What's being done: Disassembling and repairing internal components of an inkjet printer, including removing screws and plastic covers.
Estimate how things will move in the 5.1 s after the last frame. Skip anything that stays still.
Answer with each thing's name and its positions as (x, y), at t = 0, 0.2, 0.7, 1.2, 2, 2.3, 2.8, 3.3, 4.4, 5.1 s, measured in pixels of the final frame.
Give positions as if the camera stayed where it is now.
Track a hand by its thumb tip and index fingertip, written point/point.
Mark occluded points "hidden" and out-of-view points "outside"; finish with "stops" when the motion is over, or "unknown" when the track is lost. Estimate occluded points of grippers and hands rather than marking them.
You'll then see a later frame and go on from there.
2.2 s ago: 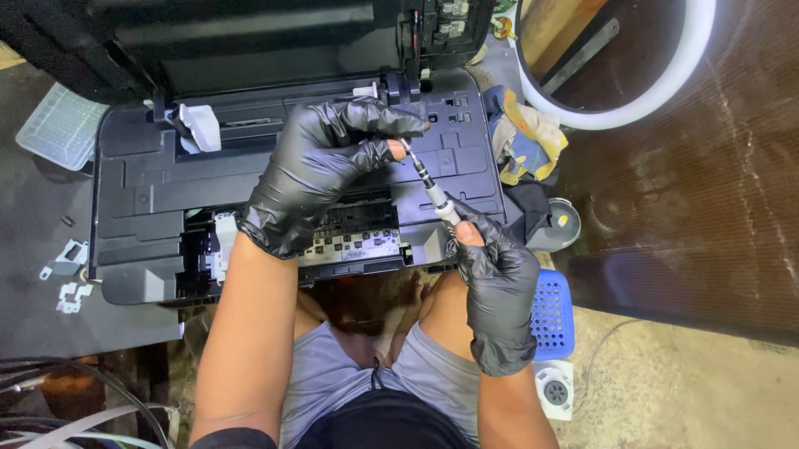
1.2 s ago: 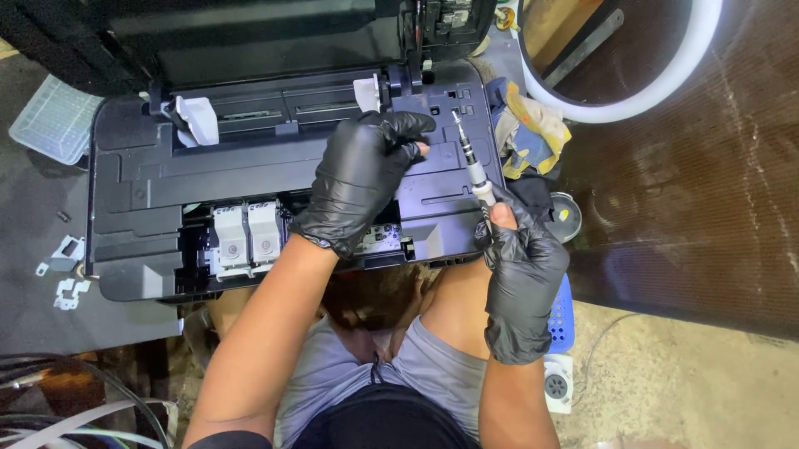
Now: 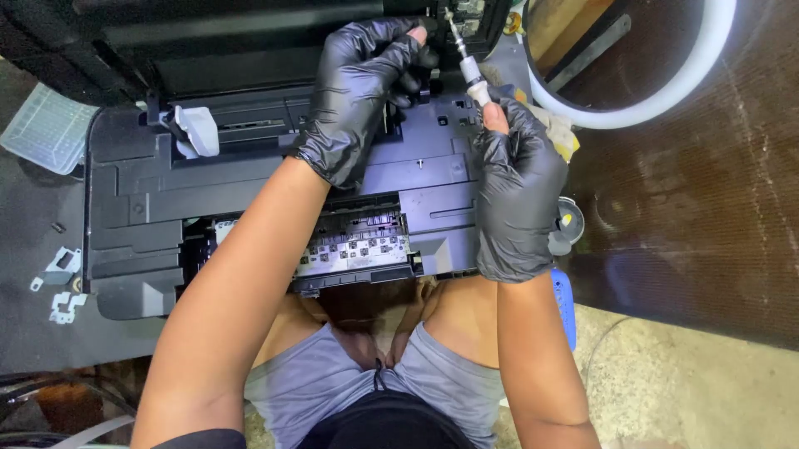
gray and black screwdriver: (479, 92) (477, 86) (469, 82) (469, 82) (471, 72) (468, 65) (471, 66) (472, 63) (462, 67) (462, 66)
small silver screw: (447, 11) (443, 8) (439, 3) (440, 1) outside outside outside outside hidden hidden
left hand: (416, 37)/(428, 36) (421, 34)/(430, 38) (421, 19)/(433, 38) (420, 21)/(433, 34) (421, 18)/(435, 30) (423, 15)/(434, 24) (427, 22)/(438, 17) (427, 19)/(432, 29) (439, 19)/(443, 46) (450, 19)/(454, 43)
right hand: (487, 115)/(486, 98) (486, 108)/(483, 94) (479, 102)/(479, 81) (479, 97)/(473, 82) (479, 93)/(484, 78) (479, 82)/(487, 75) (467, 84)/(489, 71) (471, 78)/(493, 99) (467, 72)/(469, 101) (461, 87)/(472, 77)

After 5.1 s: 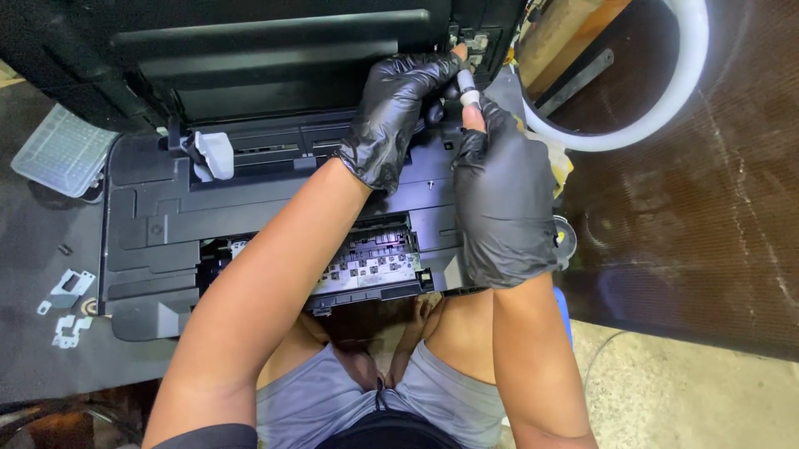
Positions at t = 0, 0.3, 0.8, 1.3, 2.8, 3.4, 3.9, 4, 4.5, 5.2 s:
gray and black screwdriver: (469, 99) (467, 103) (467, 103) (466, 105) (471, 103) (465, 104) (473, 101) (467, 100) (486, 85) (481, 84)
left hand: (456, 57)/(459, 78) (450, 59)/(456, 70) (449, 61)/(453, 70) (448, 67)/(454, 75) (459, 66)/(471, 68) (450, 71)/(461, 75) (456, 66)/(465, 68) (453, 67)/(459, 62) (435, 78)/(432, 78) (438, 103)/(434, 78)
right hand: (470, 117)/(477, 107) (451, 134)/(487, 99) (451, 136)/(488, 106) (445, 136)/(498, 87) (469, 129)/(462, 121) (436, 141)/(504, 93) (482, 124)/(467, 126) (440, 131)/(498, 86) (493, 105)/(507, 88) (481, 96)/(501, 105)

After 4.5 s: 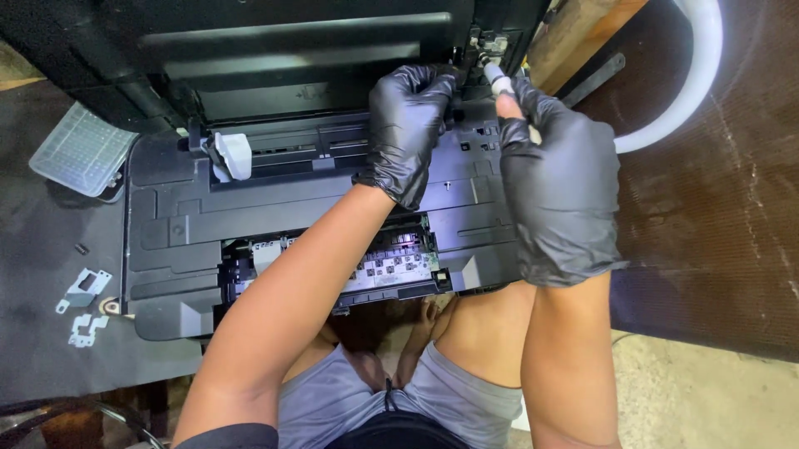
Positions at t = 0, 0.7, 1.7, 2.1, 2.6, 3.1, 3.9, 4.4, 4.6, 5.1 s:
gray and black screwdriver: (502, 86) (497, 85) (495, 84) (490, 76) (494, 87) (493, 80) (487, 87) (493, 76) (483, 82) (494, 85)
left hand: (448, 79)/(444, 79) (450, 104)/(445, 79) (454, 107)/(446, 81) (454, 106)/(443, 81) (460, 106)/(448, 82) (451, 108)/(442, 78) (456, 107)/(442, 79) stops
right hand: (509, 105)/(521, 89) (497, 97)/(515, 106) (501, 101)/(512, 102) (485, 80)/(515, 77) (484, 99)/(515, 99) (494, 108)/(503, 84) (467, 110)/(514, 48) (499, 83)/(514, 79) (485, 97)/(494, 77) (458, 100)/(519, 72)

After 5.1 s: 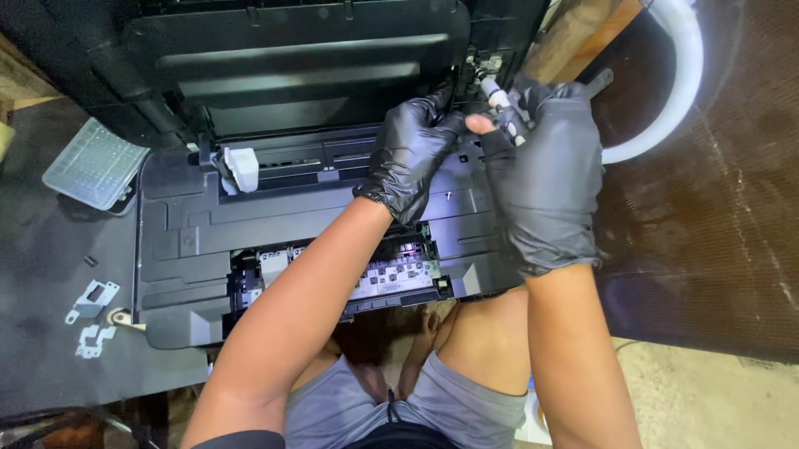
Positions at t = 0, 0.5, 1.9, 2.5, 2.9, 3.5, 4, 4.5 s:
right hand: (465, 115)/(523, 89) (497, 111)/(514, 98) (485, 115)/(499, 119) (510, 127)/(512, 103) (498, 108)/(520, 115) (495, 96)/(508, 95) (521, 115)/(522, 111) (505, 96)/(517, 112)

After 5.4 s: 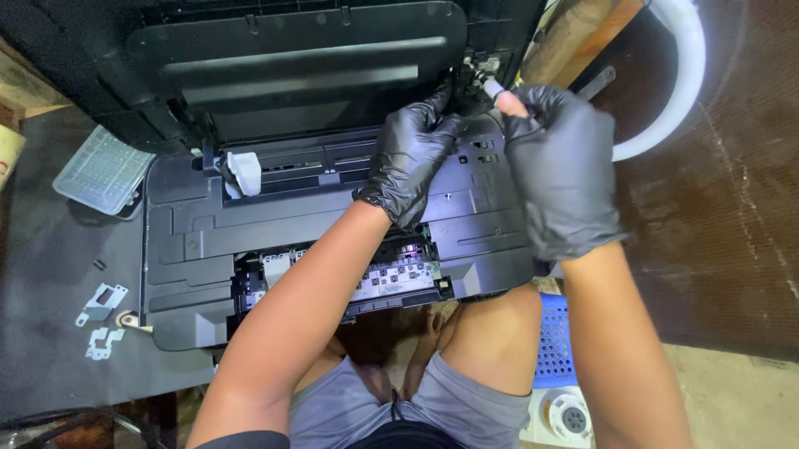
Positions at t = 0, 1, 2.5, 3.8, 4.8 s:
gray and black screwdriver: (501, 96) (499, 100) (487, 98) (505, 235) (487, 289)
small silver screw: (448, 196) (448, 196) (448, 196) (448, 196) (405, 245)
left hand: (455, 124)/(445, 96) (458, 121)/(452, 100) (470, 124)/(447, 102) (446, 175)/(449, 169) (418, 245)/(410, 240)
right hand: (506, 100)/(515, 111) (494, 108)/(509, 116) (509, 116)/(505, 98) (507, 242)/(514, 228) (481, 300)/(491, 282)

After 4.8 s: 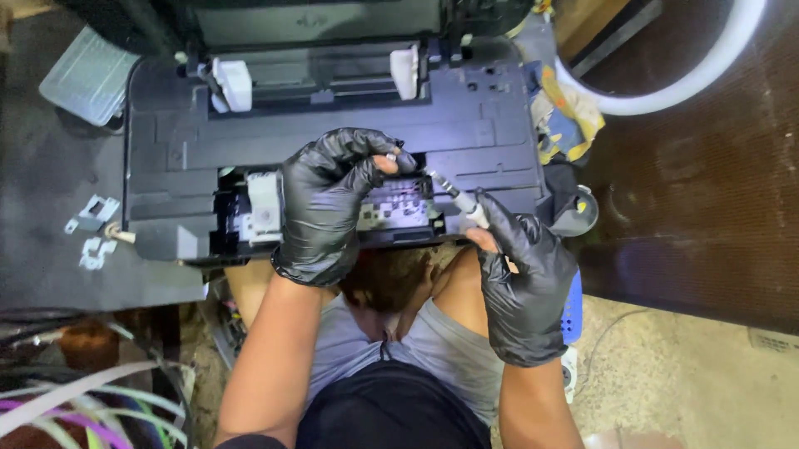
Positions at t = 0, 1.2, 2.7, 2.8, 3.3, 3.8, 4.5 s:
gray and black screwdriver: (477, 215) (400, 277) (395, 292) (392, 290) (390, 297) (388, 280) (464, 219)
small silver screw: (392, 157) (328, 246) (348, 247) (348, 225) (337, 245) (335, 217) (433, 140)
left hand: (405, 157)/(397, 151) (327, 267)/(311, 250) (332, 269)/(326, 252) (334, 259)/(327, 233) (327, 267)/(325, 246) (327, 230)/(323, 212) (426, 151)/(431, 140)
right hand: (469, 226)/(481, 207) (405, 295)/(402, 264) (403, 309)/(396, 280) (402, 322)/(395, 279) (396, 316)/(406, 286) (401, 299)/(402, 269) (471, 235)/(475, 221)

